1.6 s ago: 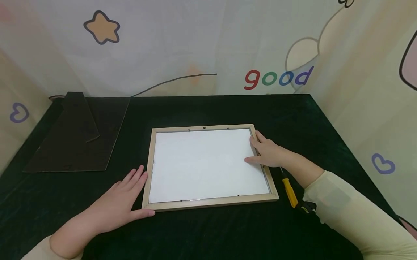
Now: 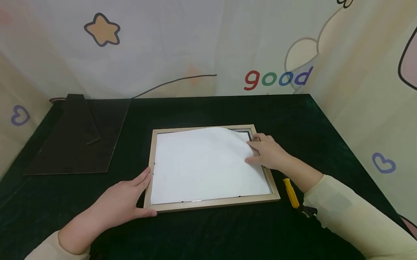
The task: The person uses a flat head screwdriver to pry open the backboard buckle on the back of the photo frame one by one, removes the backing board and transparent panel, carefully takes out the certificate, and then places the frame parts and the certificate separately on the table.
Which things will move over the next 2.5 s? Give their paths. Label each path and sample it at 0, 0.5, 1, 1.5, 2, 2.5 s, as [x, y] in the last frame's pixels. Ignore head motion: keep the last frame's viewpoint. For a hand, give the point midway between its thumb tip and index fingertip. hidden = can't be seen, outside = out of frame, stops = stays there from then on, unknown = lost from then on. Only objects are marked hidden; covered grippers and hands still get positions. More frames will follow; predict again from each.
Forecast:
pink-bordered paper certificate: [205, 162] [207, 164] [207, 164] [208, 163] [208, 162] [219, 155]
right hand: [246, 151] [244, 151] [244, 152] [253, 145] [258, 148] [263, 133]

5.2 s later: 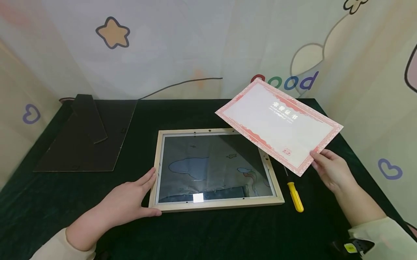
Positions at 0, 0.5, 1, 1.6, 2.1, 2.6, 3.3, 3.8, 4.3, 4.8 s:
pink-bordered paper certificate: [278, 123] [294, 122] [311, 120] [316, 128] [314, 126] [307, 127] stops
left hand: [166, 189] [167, 189] [167, 190] [167, 190] [167, 189] [166, 190] [166, 187] [165, 179] [165, 171] [166, 170]
right hand: [309, 148] [321, 148] [330, 149] [334, 147] [330, 142] [324, 142] [317, 138] [267, 171] stops

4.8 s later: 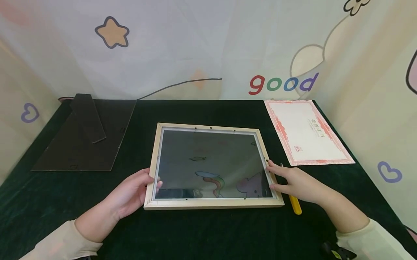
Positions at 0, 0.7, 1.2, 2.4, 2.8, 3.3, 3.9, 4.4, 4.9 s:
wooden photo frame: [211, 165] [211, 165] [211, 167] [210, 173] stops
transparent panel: [210, 164] [211, 164] [211, 165] [209, 168] [202, 164] [200, 155] [197, 133] [200, 124] [204, 121]
left hand: [164, 170] [161, 164] [166, 170] [168, 175] [161, 170] [151, 166] [158, 146] [163, 135] [168, 129]
right hand: [266, 174] [267, 174] [267, 172] [266, 172] [266, 166] [265, 161] [266, 167] [265, 170] [264, 171]

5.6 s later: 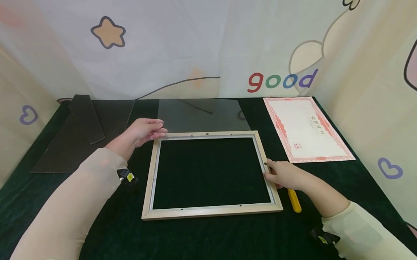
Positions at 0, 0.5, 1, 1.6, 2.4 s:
right hand: [263, 169] [264, 169] [263, 169] [267, 178] [268, 182]

